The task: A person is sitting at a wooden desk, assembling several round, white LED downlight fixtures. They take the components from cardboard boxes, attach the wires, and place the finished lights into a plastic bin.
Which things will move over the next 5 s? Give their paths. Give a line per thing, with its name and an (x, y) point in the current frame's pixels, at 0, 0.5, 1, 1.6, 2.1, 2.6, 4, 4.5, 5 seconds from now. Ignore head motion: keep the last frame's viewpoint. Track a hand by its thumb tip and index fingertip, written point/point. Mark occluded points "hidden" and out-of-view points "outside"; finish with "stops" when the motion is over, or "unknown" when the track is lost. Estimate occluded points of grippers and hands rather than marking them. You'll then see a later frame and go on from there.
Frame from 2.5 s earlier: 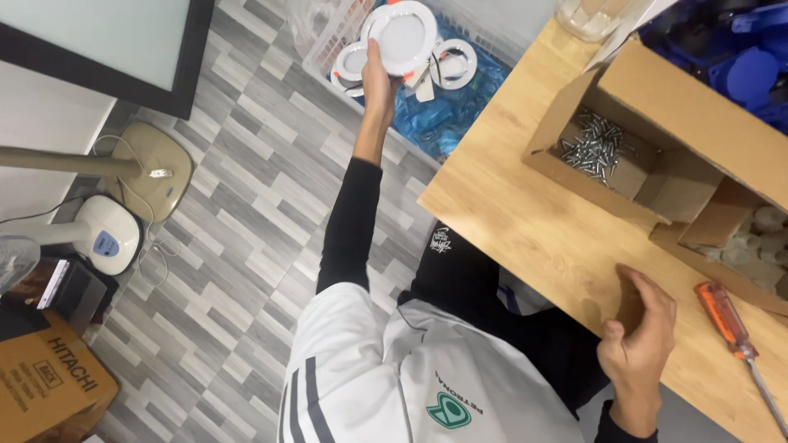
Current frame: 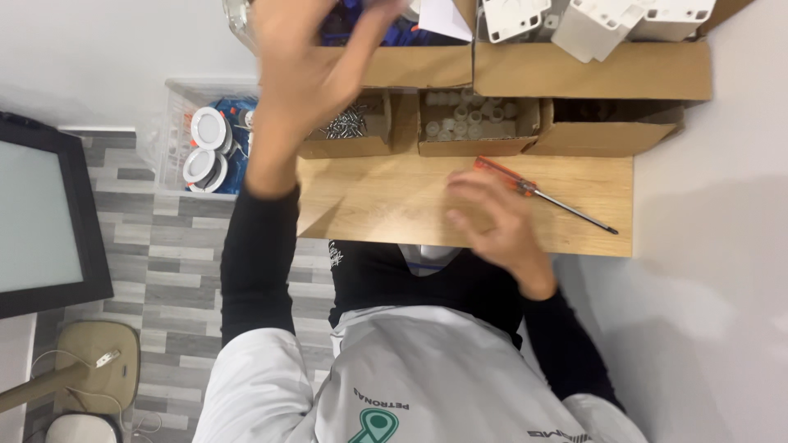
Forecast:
white downlight trim ring: hidden (408, 228) (424, 211) (421, 203) (422, 205) (421, 205) (428, 207) stops
frosted white diffuser disc: hidden hidden hidden (443, 200) (425, 208) stops
left hand: (377, 37)/(364, 8) (380, 235)/(380, 207) (404, 216)/(398, 192) (413, 226)/(397, 190) (417, 233)/(403, 193) (419, 235)/(405, 195) unknown
right hand: (446, 210)/(446, 188) (467, 158)/(473, 139) (462, 141)/(469, 137) (458, 193)/(465, 177) (436, 202)/(440, 187) (420, 215)/(417, 202) (440, 210)/(435, 207) (441, 208)/(436, 207) (449, 207)/(442, 208)

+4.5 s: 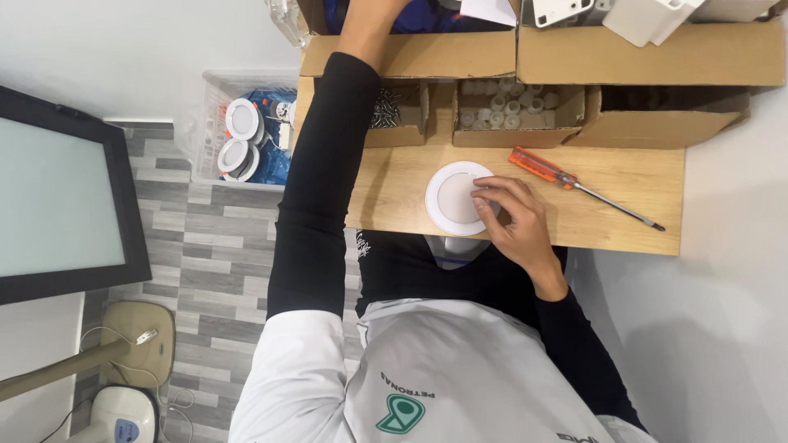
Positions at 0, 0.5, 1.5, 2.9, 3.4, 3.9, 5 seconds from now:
right hand: (478, 198)/(472, 196) (487, 197)/(479, 198) (498, 204)/(498, 168) (478, 194)/(478, 176) (480, 195)/(480, 177) (479, 195)/(481, 177) (480, 196)/(494, 184)

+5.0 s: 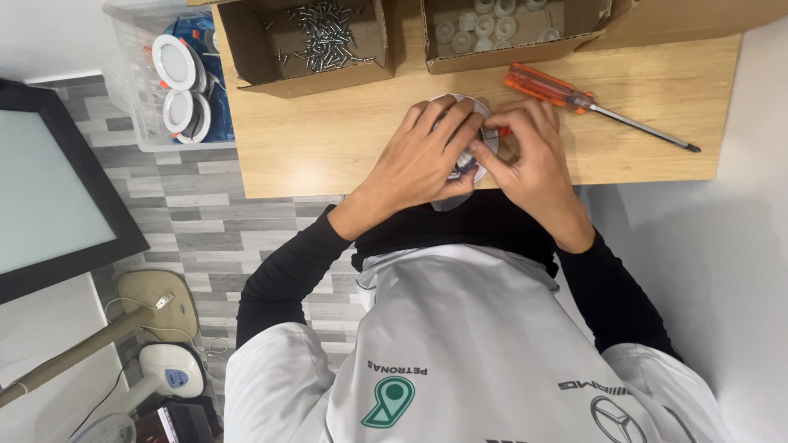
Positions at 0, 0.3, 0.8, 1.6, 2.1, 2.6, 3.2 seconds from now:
white downlight trim ring: (461, 140) (463, 139) (485, 164) (507, 177) (523, 175) (393, 179) (156, 127)
gray finned housing with orange clips: (463, 143) (464, 141) (465, 165) (483, 173) (499, 175) (385, 162) hidden
left hand: (476, 164)/(481, 117) (480, 164)/(482, 122) (496, 194)/(496, 138) (503, 203)/(515, 142) (522, 233)/(520, 129) (398, 206)/(393, 130) (124, 148)/(143, 116)
right hand: (470, 142)/(486, 125) (471, 143)/(488, 127) (531, 210)/(535, 106) (527, 203)/(517, 96) (554, 192)/(510, 91) (515, 211)/(470, 95) (436, 184)/(430, 117)

